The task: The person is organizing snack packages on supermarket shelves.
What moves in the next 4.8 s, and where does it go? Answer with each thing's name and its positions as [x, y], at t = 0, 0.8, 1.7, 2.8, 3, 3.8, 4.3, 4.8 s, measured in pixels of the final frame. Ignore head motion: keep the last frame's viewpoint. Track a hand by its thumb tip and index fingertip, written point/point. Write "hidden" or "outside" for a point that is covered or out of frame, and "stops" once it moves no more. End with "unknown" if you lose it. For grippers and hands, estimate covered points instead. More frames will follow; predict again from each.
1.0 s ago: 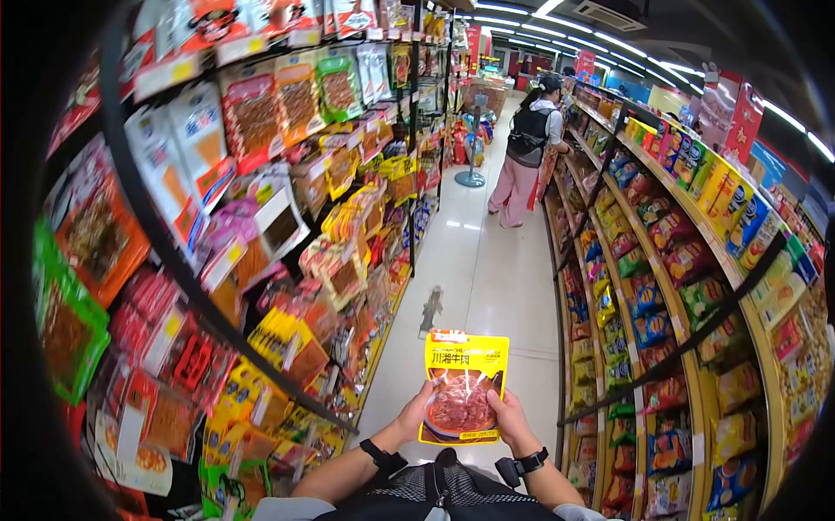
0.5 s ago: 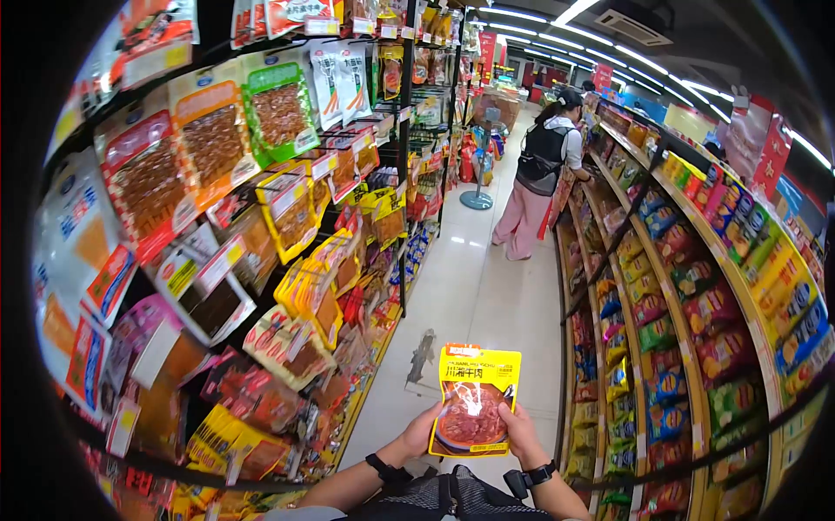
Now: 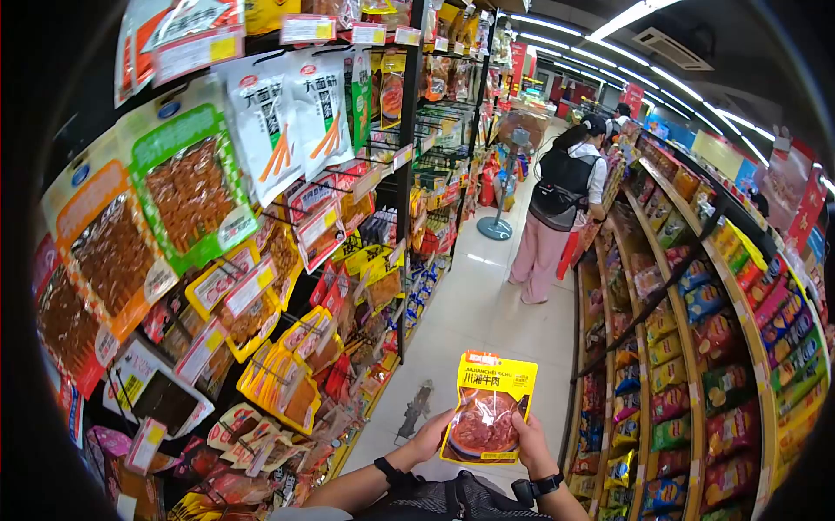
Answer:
yellow beef snack packet: [488, 409] [524, 236] [491, 107] [488, 77] [469, 76] [448, 75] [455, 71] [455, 71]
left hand: [453, 410]/[471, 409] [501, 245]/[504, 245] [486, 124]/[471, 118] [473, 83]/[465, 78] [452, 82]/[445, 80] [432, 85]/[417, 84] [430, 87]/[415, 88] [415, 85]/[396, 81]
right hand: [514, 414]/[507, 408] [537, 247]/[529, 246] [491, 115]/[481, 114] [471, 77]/[465, 78] [453, 75]/[447, 77] [435, 79]/[428, 81] [445, 78]/[440, 70] [423, 87]/[413, 81]

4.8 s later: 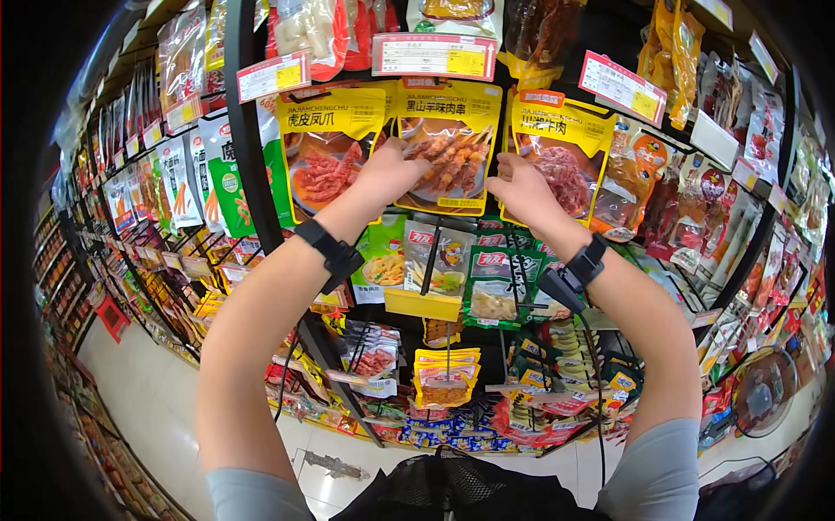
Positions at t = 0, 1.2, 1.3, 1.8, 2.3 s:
yellow lamb skewer snack packet: [445, 146] [460, 162] [458, 165] [429, 195] [389, 272]
left hand: [427, 165]/[404, 148] [413, 159]/[429, 152] [407, 160]/[425, 151] [352, 185]/[382, 161] [323, 300]/[348, 262]
right hand: [491, 179]/[498, 160] [510, 165]/[497, 162] [512, 168]/[500, 166] [503, 202]/[490, 189] [452, 317]/[450, 297]

